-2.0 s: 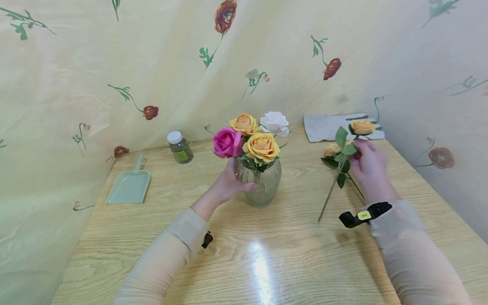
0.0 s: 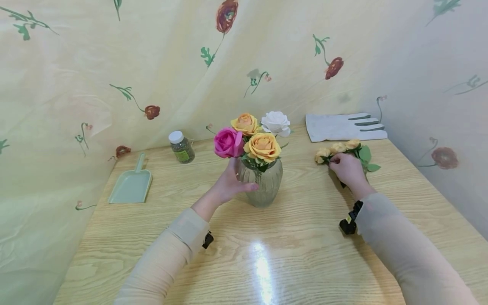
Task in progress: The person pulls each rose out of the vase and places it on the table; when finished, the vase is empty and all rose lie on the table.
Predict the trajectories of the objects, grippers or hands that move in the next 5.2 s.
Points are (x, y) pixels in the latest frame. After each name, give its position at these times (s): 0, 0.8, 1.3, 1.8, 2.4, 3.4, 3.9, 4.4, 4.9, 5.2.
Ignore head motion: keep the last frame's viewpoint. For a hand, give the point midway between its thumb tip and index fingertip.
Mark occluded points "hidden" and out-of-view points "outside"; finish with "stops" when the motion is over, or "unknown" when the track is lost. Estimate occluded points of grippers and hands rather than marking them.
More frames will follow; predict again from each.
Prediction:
white rose: (276, 125) (276, 125) (276, 125) (276, 125) (276, 127) (279, 128) (284, 125) (291, 120) (298, 115) (306, 113)
right hand: (338, 163) (337, 156) (312, 142) (291, 142) (283, 146) (281, 139) (286, 138) (290, 132) (296, 131) (302, 128)

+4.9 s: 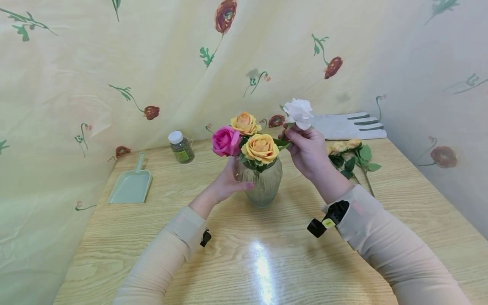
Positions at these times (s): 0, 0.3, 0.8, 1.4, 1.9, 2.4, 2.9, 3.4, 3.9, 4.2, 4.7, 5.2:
white rose: (297, 115) (305, 113) (321, 108) (338, 106) (362, 103) (376, 107) (385, 111) (393, 115) (385, 120) (374, 118) (361, 121) (335, 128)
right hand: (296, 131) (301, 128) (313, 122) (328, 116) (348, 112) (361, 112) (371, 116) (380, 117) (373, 125) (368, 127) (357, 132) (343, 141)

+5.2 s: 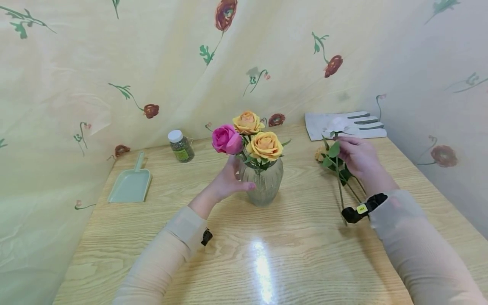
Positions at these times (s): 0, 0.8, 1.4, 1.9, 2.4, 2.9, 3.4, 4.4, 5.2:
white rose: (335, 127) (313, 139) (310, 145) (310, 150) (301, 156) stops
right hand: (344, 139) (326, 152) (325, 157) (325, 160) (324, 158) (315, 145) (305, 150) (287, 160) (274, 158)

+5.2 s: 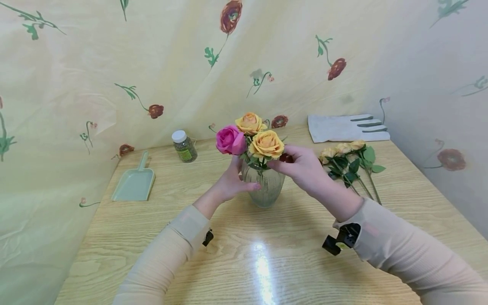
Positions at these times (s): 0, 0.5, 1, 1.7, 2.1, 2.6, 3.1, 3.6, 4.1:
yellow rose: (267, 146) (266, 145) (273, 138) (288, 128) (293, 125) (307, 115) (313, 111) (326, 103) (347, 99)
right hand: (276, 159) (273, 156) (276, 148) (289, 142) (293, 137) (303, 130) (308, 128) (318, 120) (337, 117)

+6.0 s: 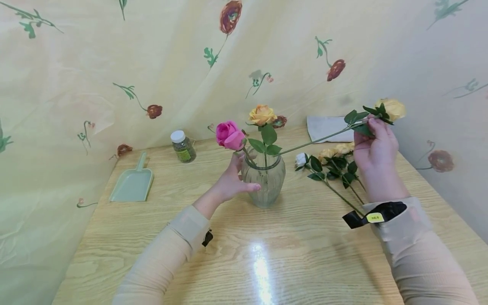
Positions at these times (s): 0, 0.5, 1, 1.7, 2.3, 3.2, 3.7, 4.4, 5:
yellow rose: (389, 111) (368, 118) (352, 124) (304, 143) (292, 156) (291, 161) (289, 166) stops

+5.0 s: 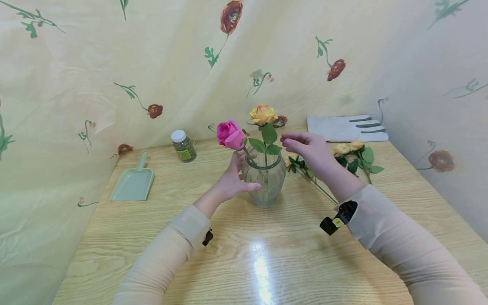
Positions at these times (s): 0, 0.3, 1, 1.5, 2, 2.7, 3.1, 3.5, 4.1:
peach-yellow rose: (263, 116) (263, 116) (263, 116) (255, 118) (254, 118) (251, 119) (258, 117) (266, 112) (271, 107)
right hand: (291, 138) (284, 140) (272, 138) (267, 138) (266, 139) (262, 140) (266, 138) (271, 131) (275, 127)

